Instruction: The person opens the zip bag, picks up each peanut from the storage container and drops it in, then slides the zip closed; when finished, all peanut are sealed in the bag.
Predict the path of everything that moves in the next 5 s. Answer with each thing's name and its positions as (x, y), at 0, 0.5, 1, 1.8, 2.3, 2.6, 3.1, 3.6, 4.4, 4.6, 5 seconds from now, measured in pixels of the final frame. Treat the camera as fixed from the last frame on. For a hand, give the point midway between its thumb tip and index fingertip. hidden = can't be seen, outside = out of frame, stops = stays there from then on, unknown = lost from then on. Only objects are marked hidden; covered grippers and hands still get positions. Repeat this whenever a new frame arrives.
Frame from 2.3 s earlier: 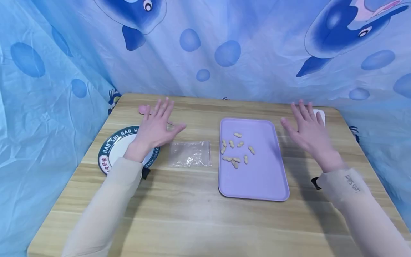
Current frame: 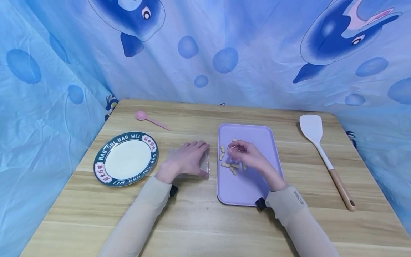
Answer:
clear plastic zip bag: (198, 162) (202, 161) (204, 161) (208, 163) (207, 162) (206, 163) (203, 165) stops
left hand: (206, 161) (210, 159) (215, 159) (219, 162) (217, 157) (211, 155) (213, 161) (216, 163) (214, 164) stops
right hand: (226, 150) (222, 155) (215, 159) (214, 163) (216, 162) (217, 161) (217, 160) (215, 164) stops

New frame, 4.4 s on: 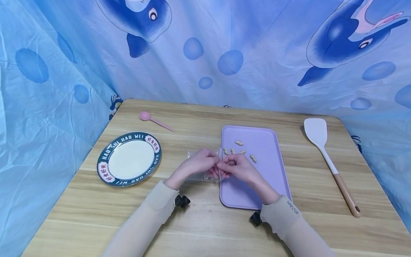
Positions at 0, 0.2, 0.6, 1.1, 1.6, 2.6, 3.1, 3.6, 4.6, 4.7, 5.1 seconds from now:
clear plastic zip bag: (205, 168) (205, 169) (205, 169) (205, 170) (205, 170) (206, 170) (207, 172) (206, 173) (205, 173) (205, 172) (214, 165)
left hand: (218, 166) (217, 166) (216, 166) (215, 168) (217, 167) (207, 167) (205, 168) (201, 169) (206, 165) (207, 161) (218, 159)
right hand: (216, 168) (215, 167) (215, 166) (216, 169) (216, 168) (221, 168) (223, 168) stops

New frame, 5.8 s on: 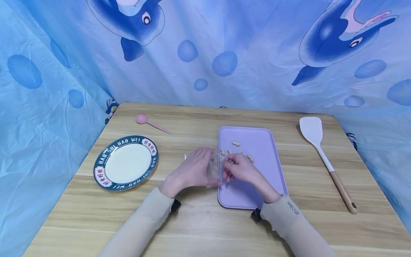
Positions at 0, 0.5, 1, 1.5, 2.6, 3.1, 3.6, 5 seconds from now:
peanut in shell: (250, 158) (250, 158) hidden hidden (250, 158) (249, 159) (236, 154) hidden
left hand: (216, 168) (212, 167) (210, 168) (209, 166) (207, 168) (207, 168) (207, 168) (210, 169)
right hand: (219, 167) (218, 169) (220, 166) (244, 152) (247, 161) (246, 162) (231, 159) (212, 166)

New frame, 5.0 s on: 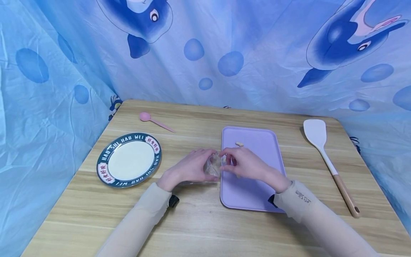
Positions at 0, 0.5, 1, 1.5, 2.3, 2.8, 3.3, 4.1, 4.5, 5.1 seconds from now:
peanut in shell: (248, 169) (248, 169) (248, 169) (248, 169) (248, 169) (248, 165) (240, 161) (222, 164) (221, 165) hidden
right hand: (216, 165) (226, 157) (243, 159) (245, 170) (244, 172) (244, 167) (235, 164) (218, 166) stops

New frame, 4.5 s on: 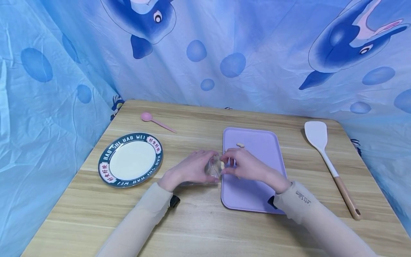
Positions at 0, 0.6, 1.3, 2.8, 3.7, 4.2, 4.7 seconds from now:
peanut in shell: hidden hidden hidden (243, 155) (242, 156) (237, 153) (226, 162)
right hand: (218, 169) (217, 168) (227, 161) (238, 156) (239, 154) (233, 156) (221, 165)

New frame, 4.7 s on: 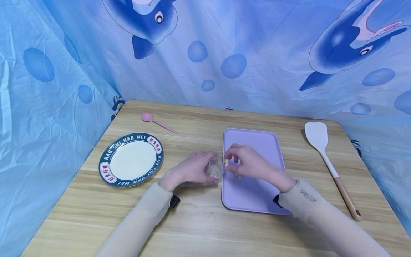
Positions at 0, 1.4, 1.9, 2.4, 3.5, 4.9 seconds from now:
right hand: (222, 165) (217, 171) (221, 164) (235, 149) (237, 146) (233, 151)

